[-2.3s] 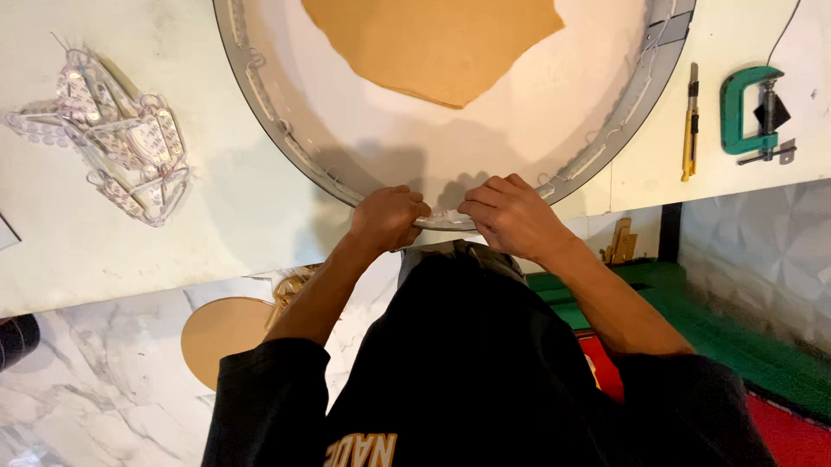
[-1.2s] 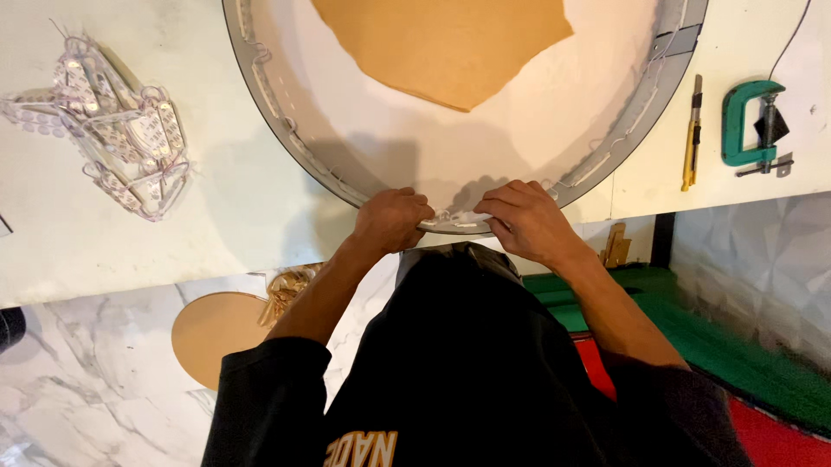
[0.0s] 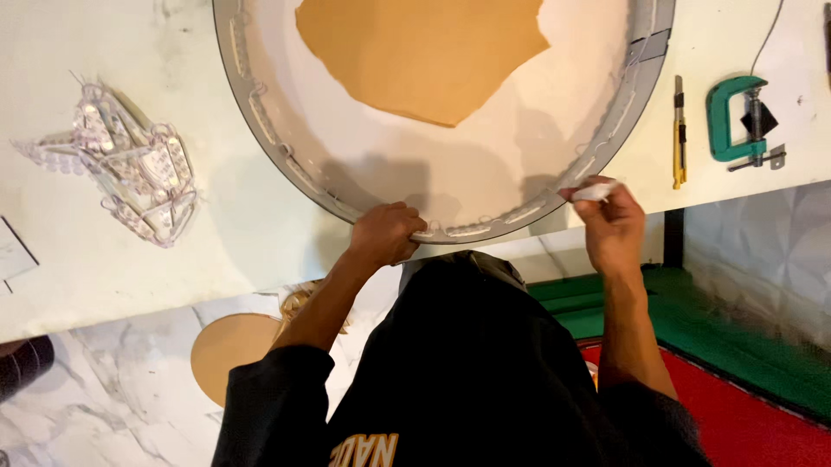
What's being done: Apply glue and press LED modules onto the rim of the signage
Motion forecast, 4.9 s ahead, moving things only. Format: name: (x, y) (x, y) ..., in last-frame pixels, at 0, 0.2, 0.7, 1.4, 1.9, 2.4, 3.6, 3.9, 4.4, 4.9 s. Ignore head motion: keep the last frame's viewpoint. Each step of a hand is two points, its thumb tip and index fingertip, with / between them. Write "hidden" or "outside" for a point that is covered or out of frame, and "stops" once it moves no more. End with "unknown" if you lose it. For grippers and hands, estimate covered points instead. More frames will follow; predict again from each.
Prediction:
small white glue bottle: (592, 192) (648, 194) (654, 188) (464, 85) (480, 92) (480, 92) (441, 85) (455, 159) (457, 198) (450, 198)
right hand: (576, 200)/(587, 183) (616, 187)/(639, 185) (600, 185)/(631, 176) (439, 93)/(440, 64) (473, 141)/(476, 131) unknown

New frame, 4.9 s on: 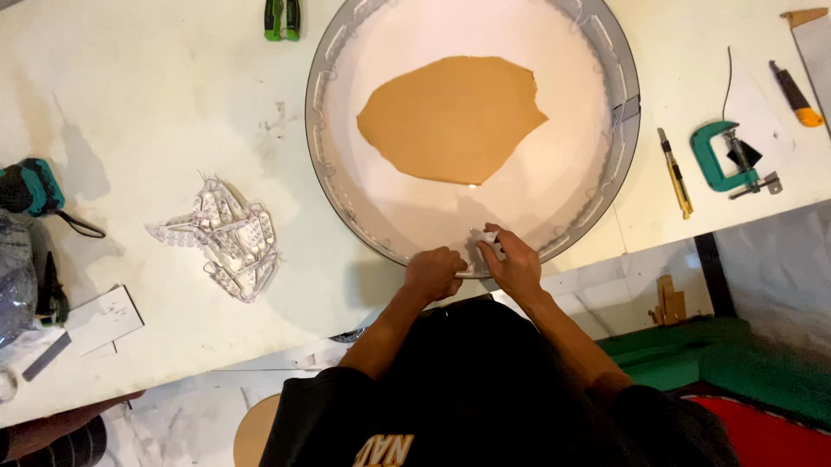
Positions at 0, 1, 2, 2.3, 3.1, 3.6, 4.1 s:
right hand: (480, 242)/(486, 229) (475, 249)/(494, 246) stops

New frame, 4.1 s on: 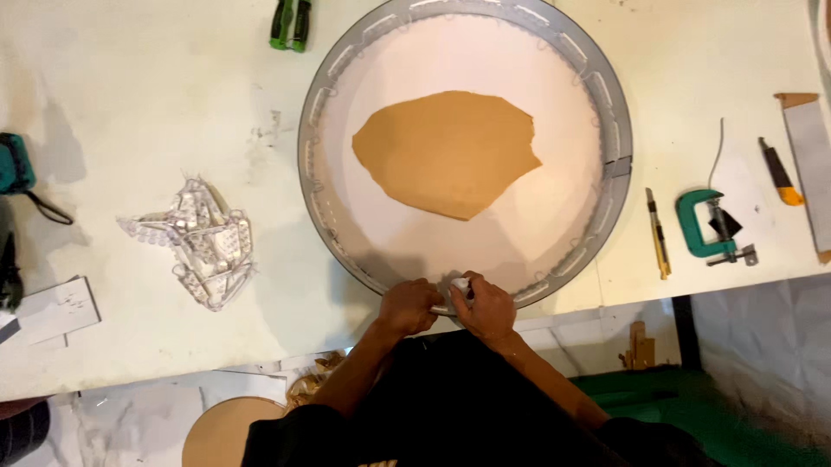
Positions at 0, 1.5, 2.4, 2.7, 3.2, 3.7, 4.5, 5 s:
small white glue bottle: (460, 284) (540, 257) (561, 224) (560, 224) (561, 221) (563, 221) (514, 248) (473, 278)
round signage with grey rim: (465, 154) (464, 155) (467, 135) (465, 142) stops
left hand: (439, 309)/(432, 311) (481, 307)/(480, 301) (497, 295)/(498, 283) (497, 292)/(497, 285) (496, 294)/(499, 281) (434, 292)/(444, 273) (441, 299)/(442, 290) (439, 297)/(441, 292)
right hand: (450, 286)/(466, 281) (527, 258)/(538, 252) (547, 225)/(555, 223) (546, 224)/(556, 222) (546, 223)/(558, 218) (546, 223)/(558, 220) (510, 254)/(510, 240) (483, 280)/(478, 271)

